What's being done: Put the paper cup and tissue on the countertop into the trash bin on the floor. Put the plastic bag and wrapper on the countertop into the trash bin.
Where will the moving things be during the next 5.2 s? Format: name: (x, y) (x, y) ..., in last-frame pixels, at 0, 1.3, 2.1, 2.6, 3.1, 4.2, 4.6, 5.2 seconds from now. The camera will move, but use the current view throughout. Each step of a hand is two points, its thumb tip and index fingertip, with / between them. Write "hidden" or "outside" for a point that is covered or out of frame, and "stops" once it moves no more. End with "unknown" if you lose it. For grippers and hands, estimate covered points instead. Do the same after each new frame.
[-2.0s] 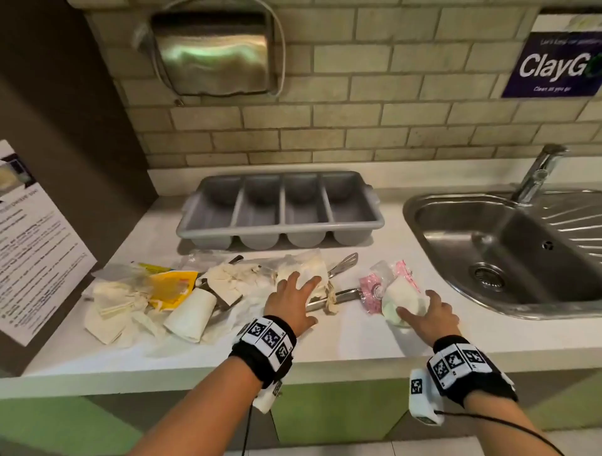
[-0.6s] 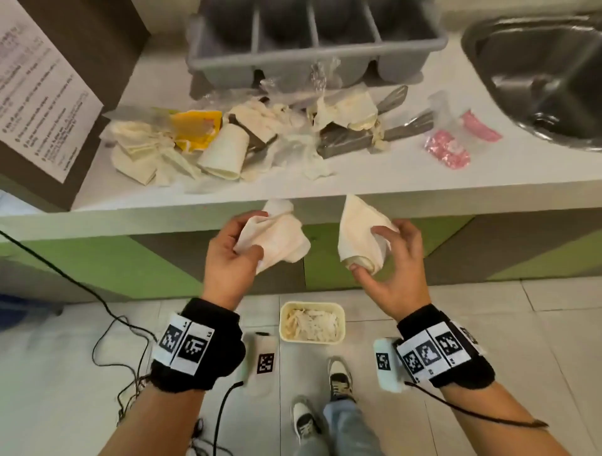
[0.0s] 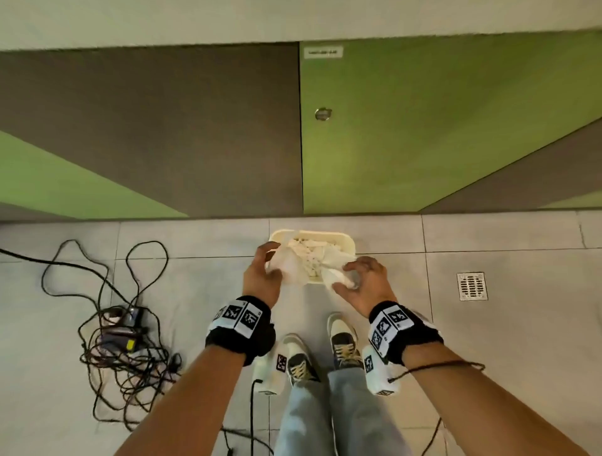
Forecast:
pink and clear plastic bag: outside outside outside outside outside (589, 80) (331, 249) (309, 260)
flat white paper wrapper: outside outside outside outside hidden (359, 109) (285, 254) (294, 249)
left hand: (272, 273)/(277, 247) (404, 179)/(419, 148) unknown
right hand: (334, 287)/(342, 270) (497, 134)/(467, 79) outside outside outside (573, 128)/(529, 99) (336, 251)/(324, 246) (309, 267)/(308, 247)

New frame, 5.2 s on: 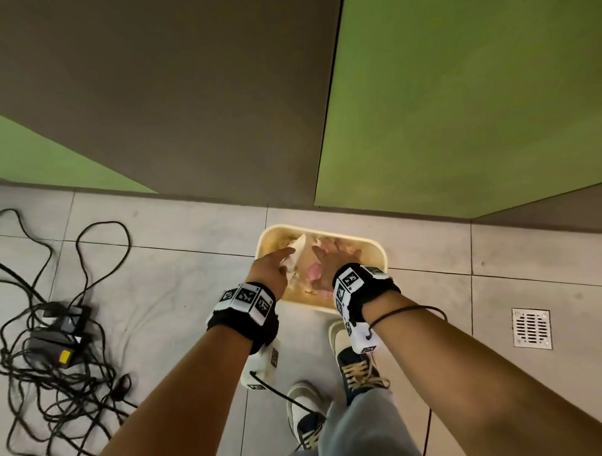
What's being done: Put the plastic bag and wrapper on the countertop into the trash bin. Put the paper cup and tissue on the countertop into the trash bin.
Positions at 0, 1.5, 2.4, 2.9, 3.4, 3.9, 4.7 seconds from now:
pink and clear plastic bag: (315, 272) (340, 268) stops

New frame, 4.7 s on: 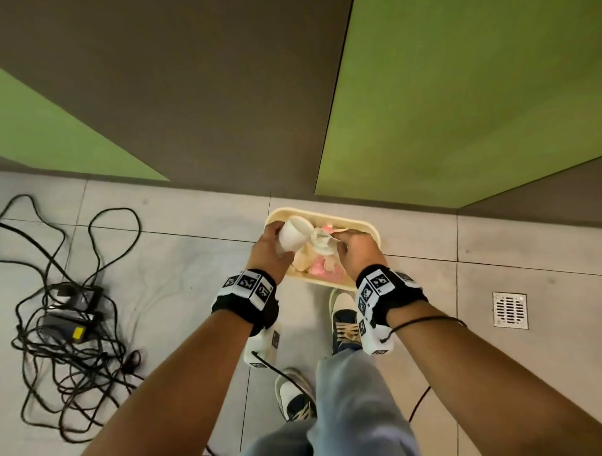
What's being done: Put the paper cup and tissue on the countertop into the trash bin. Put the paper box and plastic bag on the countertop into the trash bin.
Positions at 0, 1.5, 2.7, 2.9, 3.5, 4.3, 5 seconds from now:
crumpled cream tissue: (325, 240) (347, 240) stops

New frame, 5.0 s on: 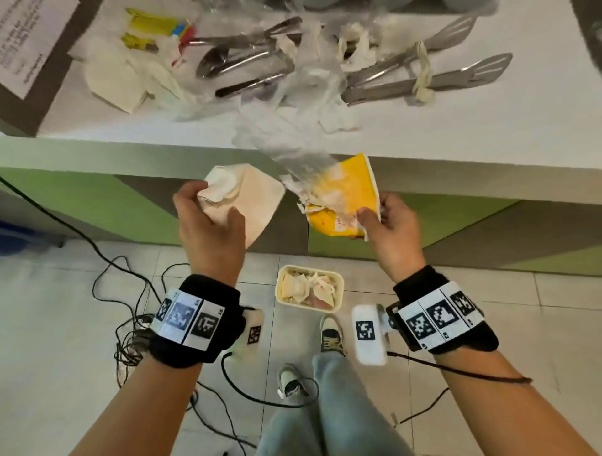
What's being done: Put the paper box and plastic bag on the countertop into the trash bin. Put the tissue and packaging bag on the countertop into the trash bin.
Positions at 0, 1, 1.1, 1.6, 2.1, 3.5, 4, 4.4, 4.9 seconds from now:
crushed cream paper container: (243, 197) (292, 283) (291, 283) hidden hidden hidden hidden hidden hidden
yellow paper box with clear film: (342, 197) (318, 287) (318, 284) (323, 289) stops
flattened cream paper piece: (115, 83) (115, 83) (115, 83) (115, 83) (115, 83) (131, 70) (134, 47) (129, 23) (127, 0)
clear plastic bag with label: hidden hidden hidden hidden (231, 24) (231, 24) (222, 27) (224, 37) outside
left hand: (229, 208)/(203, 182) (294, 290)/(286, 279) (295, 293)/(283, 282) (303, 280)/(306, 273) (265, 113)/(277, 99) (101, 58)/(90, 25) (101, 36)/(102, 11) (98, 15)/outside outside
right hand: (363, 203)/(361, 192) (325, 289)/(324, 281) (323, 292)/(326, 278) (337, 289)/(332, 276) (363, 126)/(348, 106) (151, 30)/(152, 40) (221, 26)/(234, 21) (232, 15)/(240, 13) outside

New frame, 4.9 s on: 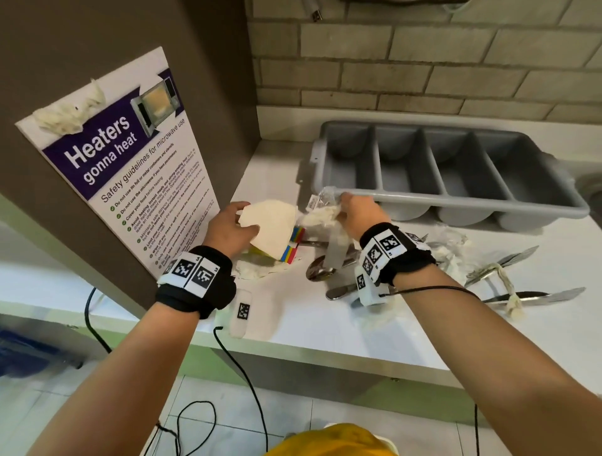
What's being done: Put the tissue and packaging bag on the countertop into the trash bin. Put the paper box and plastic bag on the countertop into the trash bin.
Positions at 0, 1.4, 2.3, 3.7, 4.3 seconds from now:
flattened cream paper piece: (270, 227) (348, 447) (345, 449) hidden hidden
clear plastic bag with label: (323, 212) (369, 444) outside hidden hidden
left hand: (254, 228)/(249, 205) outside/(335, 432) outside/(333, 440) (268, 272)/(256, 257) (237, 246)/(239, 230)
right hand: (342, 212)/(340, 203) (386, 448)/(381, 437) outside/(363, 440) (359, 279)/(348, 269) (292, 279)/(287, 276)

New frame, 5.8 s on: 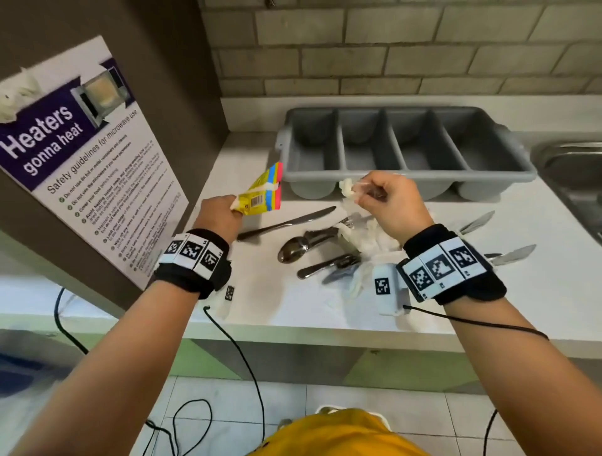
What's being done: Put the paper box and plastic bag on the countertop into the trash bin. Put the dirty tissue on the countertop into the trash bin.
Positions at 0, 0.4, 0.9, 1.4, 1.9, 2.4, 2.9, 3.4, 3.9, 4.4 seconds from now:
yellow wrapper with blue and pink stripes: (262, 192) (387, 274) (391, 419) (352, 433) (353, 435) (352, 432) (361, 442) stops
small clear plastic scrap with tissue: (356, 189) (399, 254) (397, 379) (364, 417) (357, 427) (361, 421) hidden hidden hidden hidden
left hand: (238, 209)/(241, 208) (364, 299)/(358, 284) (372, 431)/(367, 410) (333, 440)/(333, 424) (338, 444)/(337, 418) (346, 452)/(335, 419) (352, 443)/(347, 429) (419, 405)/(418, 390) (410, 291)/(388, 264) (376, 269)/(370, 253)
right hand: (355, 196)/(352, 191) (435, 285)/(442, 262) (432, 418)/(420, 401) (375, 431)/(369, 424) (365, 431)/(363, 433) (361, 436)/(366, 424) (383, 452)/(378, 437) (444, 408)/(429, 383) (480, 285)/(468, 272) (403, 260)/(407, 220)

